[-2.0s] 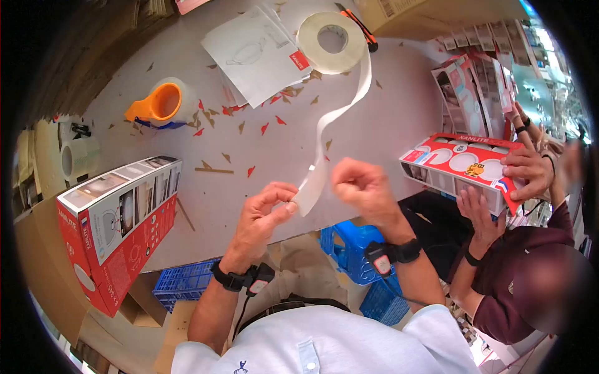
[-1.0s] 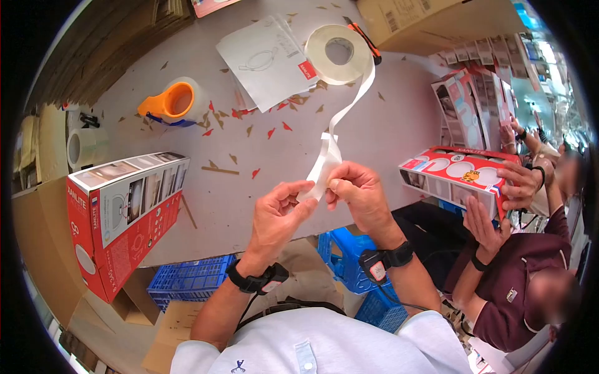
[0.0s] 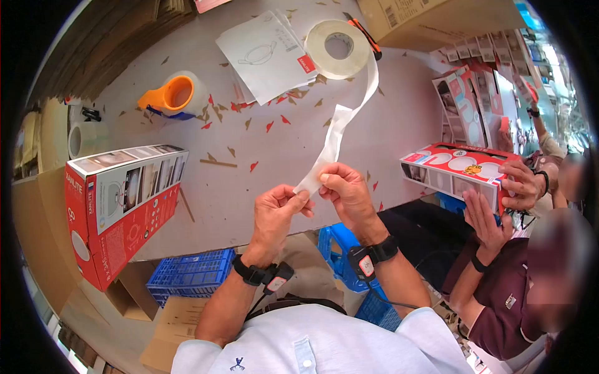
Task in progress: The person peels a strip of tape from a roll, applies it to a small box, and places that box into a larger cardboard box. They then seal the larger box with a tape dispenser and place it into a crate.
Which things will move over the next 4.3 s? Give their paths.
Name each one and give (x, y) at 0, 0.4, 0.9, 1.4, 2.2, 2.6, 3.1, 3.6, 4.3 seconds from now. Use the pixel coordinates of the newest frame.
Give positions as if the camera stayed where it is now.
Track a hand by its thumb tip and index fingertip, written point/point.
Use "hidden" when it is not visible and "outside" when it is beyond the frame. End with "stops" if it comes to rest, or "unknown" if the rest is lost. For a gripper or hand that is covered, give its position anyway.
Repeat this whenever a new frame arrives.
white sticker tape strip on a roll: (336, 134) (343, 136) (323, 130) stops
red Xanlite product box: (124, 208) (124, 208) (124, 208) (124, 208) (124, 208) (119, 174) (154, 181) stops
left hand: (303, 192)/(308, 193) (297, 185)/(303, 184) (268, 214)/(270, 213) (196, 283)/(229, 300) (174, 319)/(174, 312) (99, 255)/(66, 234) (127, 275)/(92, 258) (130, 278)/(106, 275) (127, 276)/(106, 274)
right hand: (324, 175)/(322, 175) (324, 174)/(321, 175) (324, 202)/(323, 200) (250, 297)/(241, 314) (172, 310)/(180, 303) (124, 274)/(127, 273) (141, 269)/(139, 269) (139, 270)/(136, 266) (182, 218)/(196, 201)

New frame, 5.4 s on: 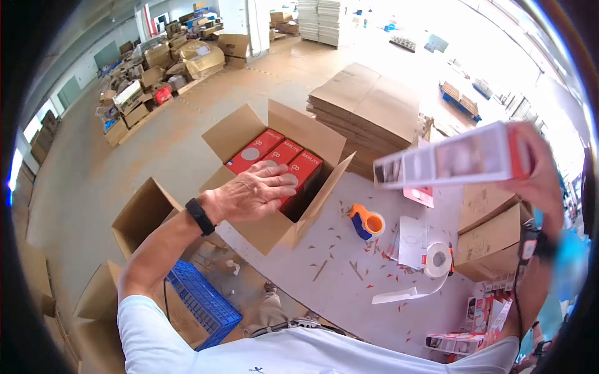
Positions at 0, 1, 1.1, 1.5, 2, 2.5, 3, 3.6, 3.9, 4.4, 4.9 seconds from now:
red Xanlite product box: (454, 157) (349, 142) (357, 145) (365, 140) (334, 201) (327, 210) (323, 213) (323, 213) (323, 213) hidden hidden
small brown cardboard carton: (277, 173) (277, 173) (277, 173) (277, 173) (277, 173) (277, 173) (280, 179) (287, 186) (301, 197) stops
left hand: (277, 202)/(290, 192) (266, 194)/(281, 184) (267, 195)/(281, 182) (265, 201)/(275, 178) (266, 206)/(277, 177) (199, 178)/(206, 166) (232, 178)/(239, 154) (230, 196)/(244, 170) (250, 205)/(263, 178) (265, 186)/(266, 157) (275, 172)/(280, 156)
right hand: (501, 188)/(503, 129) (359, 92)/(338, 69) (364, 90)/(342, 68) (354, 78)/(334, 61) (316, 164)/(300, 158) (299, 207)/(309, 187) (345, 225)/(356, 192) (298, 248)/(338, 197) (316, 252)/(331, 220) (308, 202)/(334, 169) (321, 218)/(341, 197)

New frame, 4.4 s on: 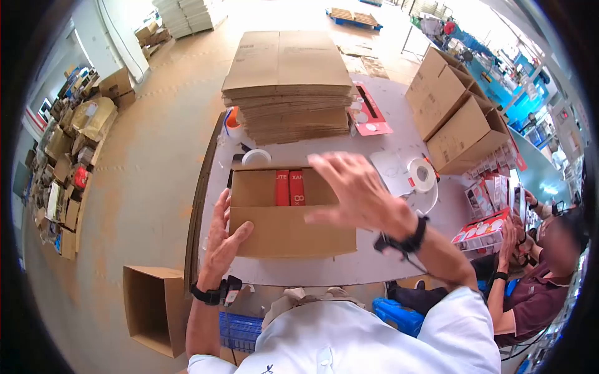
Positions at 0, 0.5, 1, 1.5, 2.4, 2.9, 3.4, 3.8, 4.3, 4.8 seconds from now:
small brown cardboard carton: (292, 210) (293, 209) (298, 208) (293, 212) (285, 219) (282, 220) (283, 222) (283, 222) (283, 222) (279, 224)
orange and blue tape dispenser: (351, 179) (351, 179) (344, 178) (381, 161) (304, 200) (276, 200) (276, 202) (279, 204) (248, 206) (241, 209)
left hand: (252, 225)/(228, 191) (251, 203)/(240, 179) (257, 204)/(243, 183) (242, 208)/(241, 188) (239, 208)/(235, 185) (238, 206)/(235, 184) (226, 202)/(237, 199) (237, 198)/(249, 204) (216, 206)/(218, 210) (229, 216)/(224, 206)
right hand: (313, 217)/(315, 166) (331, 221)/(337, 190) (345, 190)/(347, 186) (391, 165)/(393, 152) (317, 223)/(301, 178) (290, 224)/(271, 180) (294, 221)/(273, 185) (300, 224)/(271, 188) (256, 221)/(239, 189) (249, 225)/(231, 195)

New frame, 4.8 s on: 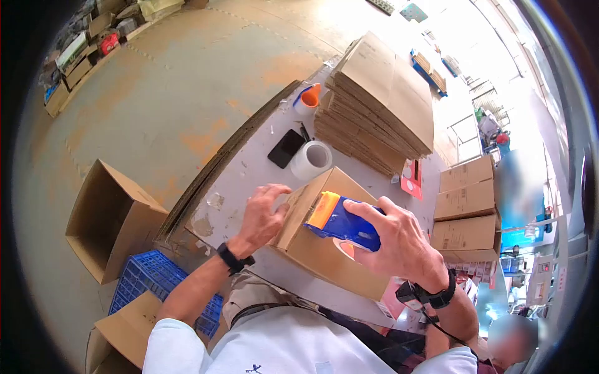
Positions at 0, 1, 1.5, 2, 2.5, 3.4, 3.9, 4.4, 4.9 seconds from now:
small brown cardboard carton: (332, 238) (364, 242) (388, 252) (379, 243) (406, 247) (328, 247) (316, 248) (190, 368) outside
orange and blue tape dispenser: (344, 223) (410, 277) (399, 275) (380, 272) (368, 207) hidden hidden hidden hidden
left hand: (289, 203)/(286, 188) (311, 249)/(347, 188) (385, 286)/(417, 255) (387, 295)/(388, 278) (417, 219)/(403, 177) (320, 237)/(304, 184) (323, 290)/(272, 248) unknown
right hand: (351, 246)/(351, 206) (416, 294)/(423, 269) (412, 295)/(420, 273) (401, 289)/(397, 270) (374, 220)/(373, 207) (360, 275)/(364, 233) (374, 235)/(378, 209) unknown

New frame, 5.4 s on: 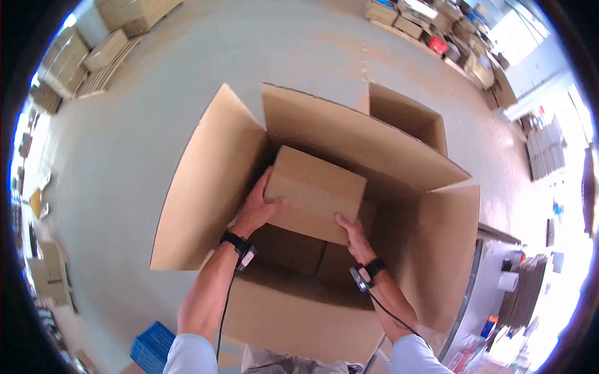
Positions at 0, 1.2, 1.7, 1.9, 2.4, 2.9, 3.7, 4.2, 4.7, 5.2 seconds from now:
small brown cardboard carton: (314, 194) hidden hidden hidden hidden hidden hidden hidden (367, 215) (367, 215)
left hand: (285, 200)/(271, 167) outside unknown
right hand: (339, 213)/(341, 204) (395, 370)/(404, 357) unknown

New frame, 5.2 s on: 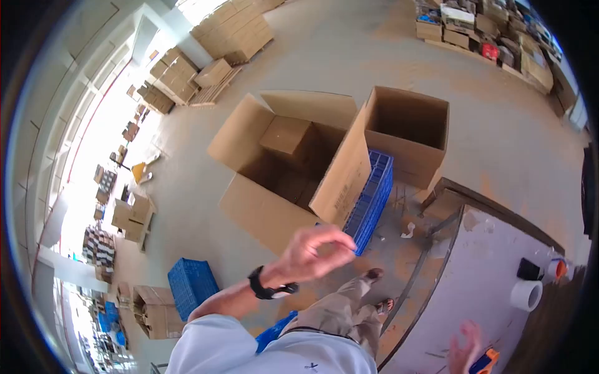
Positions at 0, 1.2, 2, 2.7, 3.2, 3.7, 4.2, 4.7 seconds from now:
small brown cardboard carton: (290, 140) (288, 141) (283, 141) (288, 156) (288, 164) (284, 159) (272, 149) (273, 149)
left hand: (349, 254)/(351, 248) (272, 132)/(270, 134) (247, 144)/(253, 151) (274, 152)/(265, 145) (258, 155)/(260, 158) (252, 146)/(259, 154) (240, 158)/(239, 149) (243, 155)/(241, 147)
right hand: (447, 338)/(454, 322) (274, 155)/(298, 152) (223, 159)/(242, 140) (294, 168)/(310, 161) (305, 174)/(318, 176) (313, 163)/(326, 169) (297, 158)/(312, 155) (296, 161)/(314, 158)

